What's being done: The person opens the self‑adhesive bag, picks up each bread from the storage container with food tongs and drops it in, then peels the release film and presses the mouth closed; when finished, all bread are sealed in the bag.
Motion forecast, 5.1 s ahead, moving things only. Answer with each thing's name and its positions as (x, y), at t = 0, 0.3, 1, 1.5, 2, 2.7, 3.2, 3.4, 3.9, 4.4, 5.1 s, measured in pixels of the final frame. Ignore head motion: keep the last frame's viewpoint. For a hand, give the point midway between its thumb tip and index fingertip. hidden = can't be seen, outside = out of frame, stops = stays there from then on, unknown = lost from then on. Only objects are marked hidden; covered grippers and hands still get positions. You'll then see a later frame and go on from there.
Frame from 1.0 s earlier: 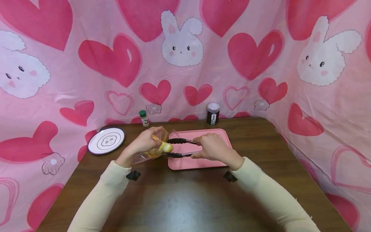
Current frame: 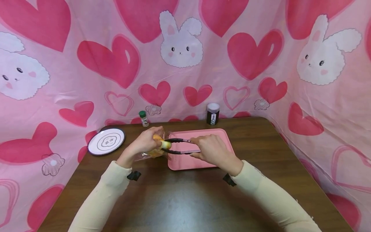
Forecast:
right hand: (191, 151) (192, 151) (189, 152) (188, 151) (195, 148) (195, 145) (197, 144) (196, 144) (195, 148) stops

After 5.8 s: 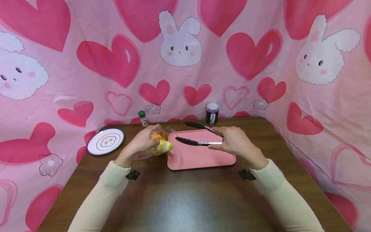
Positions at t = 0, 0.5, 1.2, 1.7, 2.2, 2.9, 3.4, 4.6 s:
black-tipped metal food tongs: (206, 136) (225, 129) (247, 135) (247, 138) (247, 138) (251, 144) stops
clear self-adhesive plastic bag: (155, 146) (155, 145) (155, 145) (154, 141) (155, 136) (164, 135) (169, 136) (171, 136)
long pale striped bread roll: (162, 148) (162, 147) (161, 147) (156, 144) (156, 137) (166, 136) (170, 136) (172, 137)
left hand: (158, 134) (157, 133) (156, 133) (149, 126) (147, 120) (157, 119) (162, 120) (166, 122)
right hand: (210, 139) (229, 136) (251, 141) (252, 147) (251, 145) (213, 139) (181, 148) (179, 135)

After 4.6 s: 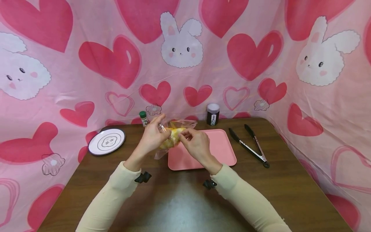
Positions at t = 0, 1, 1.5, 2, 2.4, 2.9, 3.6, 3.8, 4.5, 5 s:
clear self-adhesive plastic bag: (172, 137) (179, 138) (191, 141) (194, 142) (195, 139) (190, 134) (192, 135) (192, 135) (190, 132) (187, 137)
long pale striped bread roll: (173, 137) (178, 135) (187, 140) (190, 141) (193, 140) (193, 133) (195, 136) (194, 135) (194, 132) (193, 136)
golden croissant: hidden (185, 144) (201, 148) (205, 147) (206, 146) (185, 145) (189, 148) (188, 148) (185, 143) (182, 148)
left hand: (167, 122) (167, 118) (171, 131) (167, 129) (175, 138) (168, 130) (170, 130) (168, 130) (163, 119) (169, 117)
right hand: (180, 135) (190, 129) (197, 124) (202, 122) (206, 120) (214, 116) (215, 116) (215, 115) (218, 114) (214, 118)

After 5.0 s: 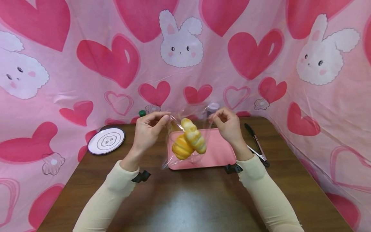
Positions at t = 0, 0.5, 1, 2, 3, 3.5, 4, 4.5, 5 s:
clear self-adhesive plastic bag: (187, 137) (178, 143) (175, 146) (172, 157) (174, 157) (173, 155) (174, 147) (171, 145) (166, 141)
long pale striped bread roll: (193, 135) (187, 141) (185, 140) (185, 147) (187, 148) (185, 146) (186, 142) (182, 145) (174, 143)
golden croissant: (182, 147) (172, 153) (171, 153) (174, 162) (174, 162) (174, 162) (172, 155) (165, 154) (158, 150)
thin clear release film strip: hidden hidden hidden hidden hidden (181, 124) (187, 117) (198, 114) (212, 112)
left hand: (168, 116) (172, 118) (171, 117) (178, 127) (177, 127) (176, 125) (168, 120) (161, 118) (153, 116)
right hand: (214, 117) (211, 118) (198, 120) (178, 125) (180, 124) (184, 120) (196, 109) (220, 101) (240, 100)

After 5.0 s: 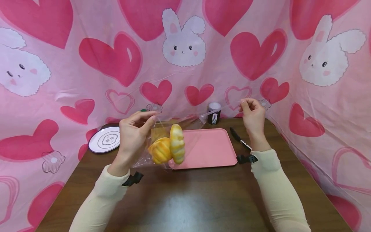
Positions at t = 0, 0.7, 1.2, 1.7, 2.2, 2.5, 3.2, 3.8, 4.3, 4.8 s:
clear self-adhesive plastic bag: (169, 141) (171, 138) (174, 138) (159, 143) (159, 144) (159, 145) (162, 146) (166, 147) (166, 146) (183, 135)
long pale striped bread roll: (177, 143) (180, 139) (183, 138) (169, 139) (169, 140) (169, 141) (172, 142) (176, 144) (177, 143) (187, 132)
golden croissant: (161, 150) (165, 148) (168, 147) (154, 152) (154, 153) (153, 154) (156, 155) (160, 156) (161, 154) (179, 144)
thin clear release film strip: (214, 112) (230, 111) (238, 112) (252, 122) (251, 136) (251, 139) (239, 143) hidden hidden hidden
right hand: (243, 100) (259, 101) (264, 101) (266, 108) (255, 128) (252, 133) (240, 127) (201, 132) (192, 129) (205, 115)

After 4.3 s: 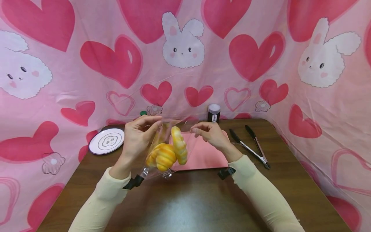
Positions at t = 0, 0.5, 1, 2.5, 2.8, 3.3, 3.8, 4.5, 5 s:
clear self-adhesive plastic bag: (168, 148) (184, 137) (199, 134) (194, 137) (202, 137) (206, 136) (203, 137) (204, 137) (205, 134)
long pale striped bread roll: (179, 145) (189, 134) (200, 137) (197, 137) (204, 137) (209, 138) stops
golden croissant: (163, 157) (181, 146) (202, 152) (193, 151) (205, 152) (210, 151) stops
left hand: (160, 121) (154, 120) (163, 128) (160, 127) (167, 131) (180, 146) (184, 146) (187, 145) (182, 140)
right hand: (192, 130) (206, 116) (210, 111) (216, 112) (217, 111) (220, 108) (217, 108) (218, 107) (224, 105)

